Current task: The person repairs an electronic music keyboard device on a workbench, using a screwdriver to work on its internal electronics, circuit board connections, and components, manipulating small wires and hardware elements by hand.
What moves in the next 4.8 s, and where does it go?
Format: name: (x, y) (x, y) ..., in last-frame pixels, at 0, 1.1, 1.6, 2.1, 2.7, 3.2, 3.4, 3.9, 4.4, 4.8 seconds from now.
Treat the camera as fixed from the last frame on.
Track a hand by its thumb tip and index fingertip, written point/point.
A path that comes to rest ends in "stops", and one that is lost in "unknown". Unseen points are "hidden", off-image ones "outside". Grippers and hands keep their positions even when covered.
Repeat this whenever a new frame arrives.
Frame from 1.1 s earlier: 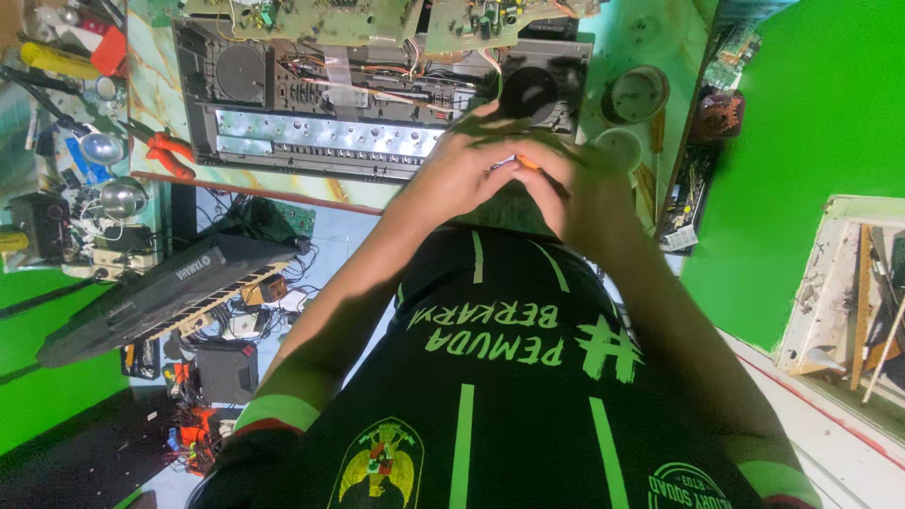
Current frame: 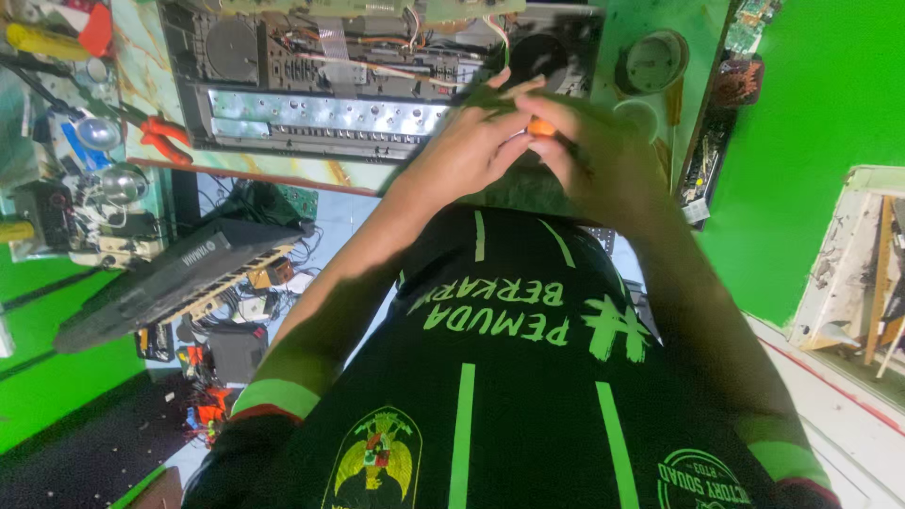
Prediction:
orange-handled screwdriver: (540, 127) (540, 123) (536, 113) (543, 119) (539, 125) (534, 114) (535, 119) (505, 68) (485, 129) (486, 134)
left hand: (537, 140)/(540, 128) (526, 143)/(545, 113) (528, 133)/(535, 110) (540, 138)/(540, 106) (528, 138)/(524, 130) (528, 131)/(533, 111) (523, 135)/(533, 109) (515, 105)/(523, 78) (481, 144)/(476, 110) (477, 151)/(471, 104)
right hand: (536, 143)/(529, 106) (519, 139)/(542, 110) (525, 126)/(544, 99) (527, 130)/(540, 106) (516, 133)/(521, 99) (527, 140)/(526, 95) (526, 123)/(524, 101) (574, 106)/(571, 95) (526, 142)/(518, 123) (515, 126)/(518, 124)

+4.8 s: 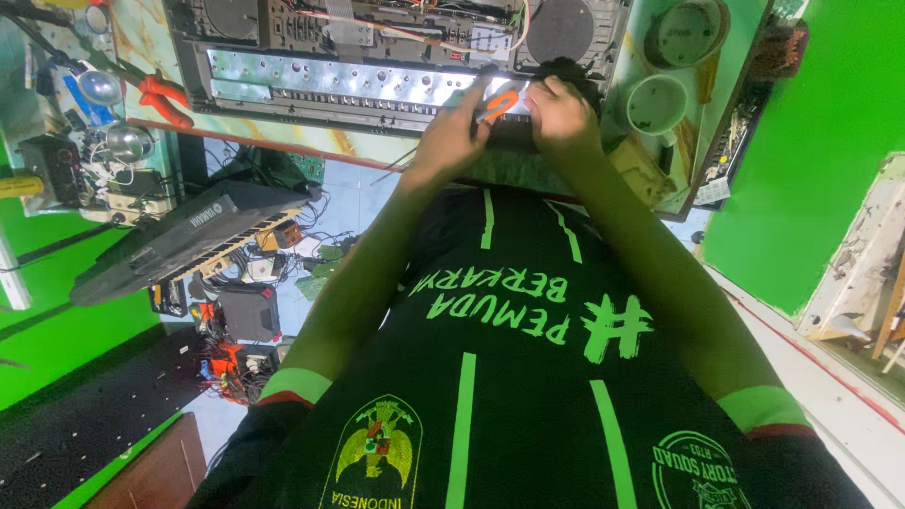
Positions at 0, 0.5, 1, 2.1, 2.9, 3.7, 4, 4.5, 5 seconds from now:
orange-handled screwdriver: (495, 107) (483, 136) (441, 143) (412, 147) (376, 122) (516, 158) (551, 164) (541, 136) (478, 129)
left hand: (485, 127)/(480, 74) (473, 146)/(479, 128) (429, 152)/(438, 118) (396, 152)/(399, 89) (351, 126)/(362, 83) (441, 158)/(442, 139) (447, 162)/(449, 146) (448, 168)/(457, 135) (501, 167)/(485, 168)
right hand: (527, 101)/(530, 99) (530, 122)/(528, 107) (533, 154)/(538, 126) (508, 128)/(531, 95) (510, 121)/(531, 92) (535, 170)/(531, 154) (573, 177)/(571, 168) (552, 158)/(568, 136) (590, 188)/(586, 187)

